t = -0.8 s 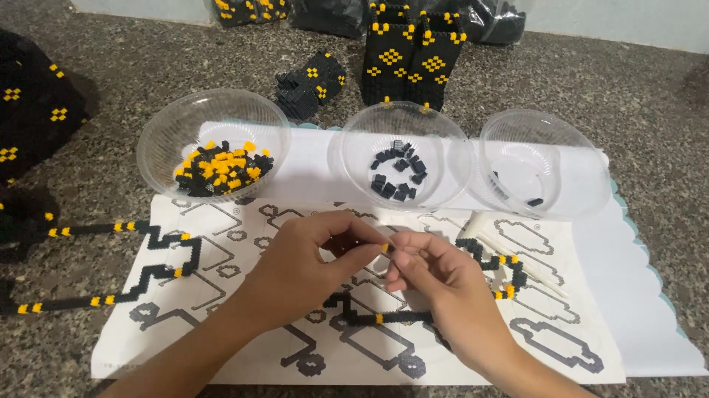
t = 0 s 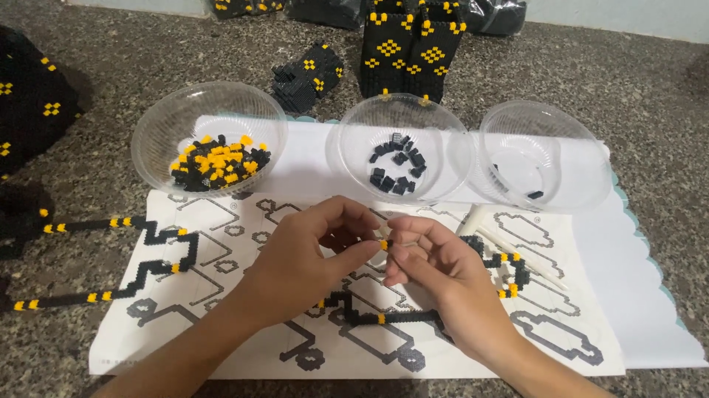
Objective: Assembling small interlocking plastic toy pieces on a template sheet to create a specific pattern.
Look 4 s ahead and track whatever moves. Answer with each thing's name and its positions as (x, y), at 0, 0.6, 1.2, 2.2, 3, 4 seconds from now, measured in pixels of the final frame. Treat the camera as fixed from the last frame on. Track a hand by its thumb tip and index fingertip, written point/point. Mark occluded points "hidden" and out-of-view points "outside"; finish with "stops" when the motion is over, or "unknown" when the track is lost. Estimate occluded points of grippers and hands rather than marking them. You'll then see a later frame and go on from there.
right hand: (398, 251)/(385, 227) (398, 253)/(385, 227) (397, 252)/(384, 229) (397, 253)/(385, 232) (395, 256)/(386, 229) (414, 263)/(401, 226)

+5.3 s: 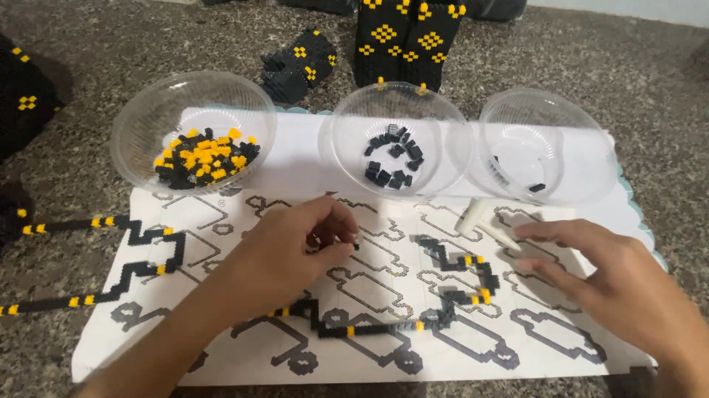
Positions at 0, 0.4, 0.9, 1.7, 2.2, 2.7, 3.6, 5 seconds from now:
small white plastic hammer: (505, 240) (514, 234) (472, 248) (382, 247) (380, 249) (378, 249) (376, 254) (414, 222)
left hand: (343, 248)/(350, 242) (350, 262)/(357, 246) (343, 258)/(353, 233) (333, 258)/(337, 232) (333, 259)/(335, 234) (339, 262)/(332, 238) (312, 254)/(322, 240) (341, 267)/(347, 249)
right hand: (528, 269)/(516, 237) (543, 261)/(521, 236) (486, 263)/(461, 248) (425, 257)/(397, 237) (426, 266)/(398, 243) (425, 268)/(398, 237) (418, 270)/(392, 239) (446, 236)/(426, 219)

